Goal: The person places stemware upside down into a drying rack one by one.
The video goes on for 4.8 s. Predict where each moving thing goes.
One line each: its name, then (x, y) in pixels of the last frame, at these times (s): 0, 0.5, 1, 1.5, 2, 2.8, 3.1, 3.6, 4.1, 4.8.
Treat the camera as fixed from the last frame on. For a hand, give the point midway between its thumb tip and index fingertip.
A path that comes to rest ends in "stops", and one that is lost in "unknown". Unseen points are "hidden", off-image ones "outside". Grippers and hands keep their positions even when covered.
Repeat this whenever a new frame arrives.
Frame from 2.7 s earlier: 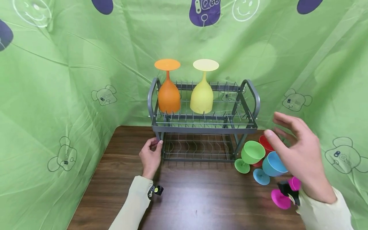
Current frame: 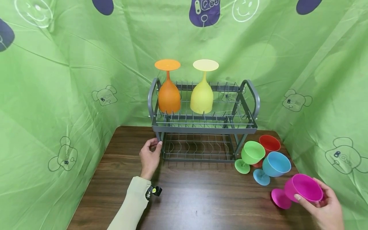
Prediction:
magenta plastic goblet: (296, 190) (294, 186) (269, 181) (243, 172) (221, 166) (212, 170) (213, 169) (216, 162) (213, 158) (217, 163)
left hand: (158, 141) (158, 143) (165, 147) (183, 157) (203, 163) (206, 166) (205, 166) (199, 162) (193, 160) (197, 165)
right hand: (307, 190) (303, 185) (273, 174) (233, 168) (211, 167) (202, 171) (202, 168) (215, 162) (224, 167) (222, 165)

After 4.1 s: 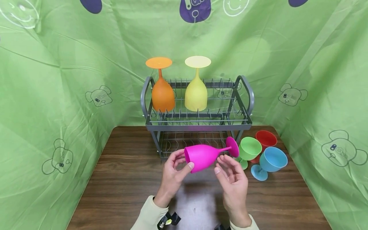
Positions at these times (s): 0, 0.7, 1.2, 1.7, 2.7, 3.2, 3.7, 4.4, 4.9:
magenta plastic goblet: (207, 156) (212, 160) (214, 159) (228, 149) (250, 96) (237, 78) (231, 82) (227, 89) (226, 89)
left hand: (189, 158) (193, 163) (193, 162) (179, 157) (151, 143) (153, 139) stops
right hand: (219, 164) (217, 163) (220, 160) (233, 150) (256, 93) (240, 73) (233, 77) (228, 87) (229, 87)

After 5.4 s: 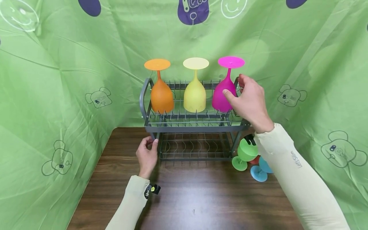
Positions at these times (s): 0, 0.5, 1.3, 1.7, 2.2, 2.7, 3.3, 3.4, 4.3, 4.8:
blue plastic goblet: (264, 166) (264, 166) (264, 166) (264, 166) (268, 163) (267, 163) (269, 165) (271, 165) (242, 167) (221, 176)
left hand: (153, 139) (153, 140) (153, 140) (153, 140) (153, 140) (153, 140) (153, 141) (152, 142) (166, 162) (179, 170)
right hand: (232, 82) (251, 91) (296, 147) (284, 157) (280, 163) (276, 164) (280, 165) (281, 167) (249, 167) (221, 172)

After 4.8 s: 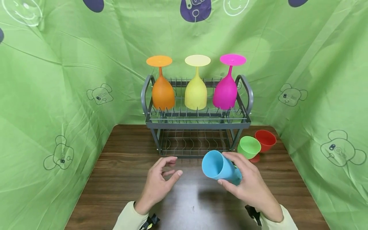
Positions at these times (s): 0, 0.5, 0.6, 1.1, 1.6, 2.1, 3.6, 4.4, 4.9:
blue plastic goblet: (223, 169) (205, 167) (203, 167) (198, 168) (200, 167) (201, 162) (203, 163) (193, 152) (184, 146)
left hand: (179, 166) (191, 165) (191, 165) (189, 166) (187, 165) (186, 164) (183, 167) (159, 153) (153, 145)
right hand: (221, 169) (199, 168) (196, 169) (191, 170) (193, 169) (208, 168) (207, 165) (196, 154) (184, 146)

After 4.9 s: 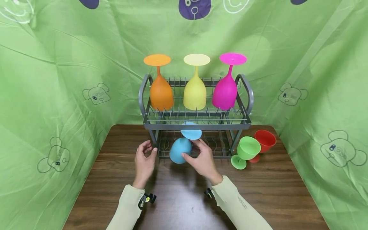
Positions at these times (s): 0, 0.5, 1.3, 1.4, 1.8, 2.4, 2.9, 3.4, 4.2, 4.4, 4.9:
blue plastic goblet: (183, 147) (176, 141) (170, 142) stops
right hand: (183, 147) (176, 141) (169, 142) (169, 142) (169, 142) (180, 140) (206, 138) (244, 142) (254, 149) (252, 149) (250, 150)

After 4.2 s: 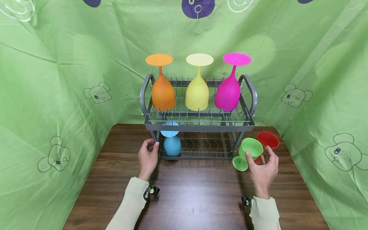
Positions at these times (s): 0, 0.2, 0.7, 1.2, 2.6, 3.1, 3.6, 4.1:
green plastic goblet: (248, 151) (248, 151) (248, 152) (249, 153) (216, 169) (203, 174) (198, 176) (199, 176)
left hand: (155, 142) (155, 142) (155, 142) (154, 142) (174, 163) (192, 172) stops
right hand: (257, 151) (254, 151) (253, 152) (254, 154) (215, 171) (199, 177) (193, 180) (194, 181)

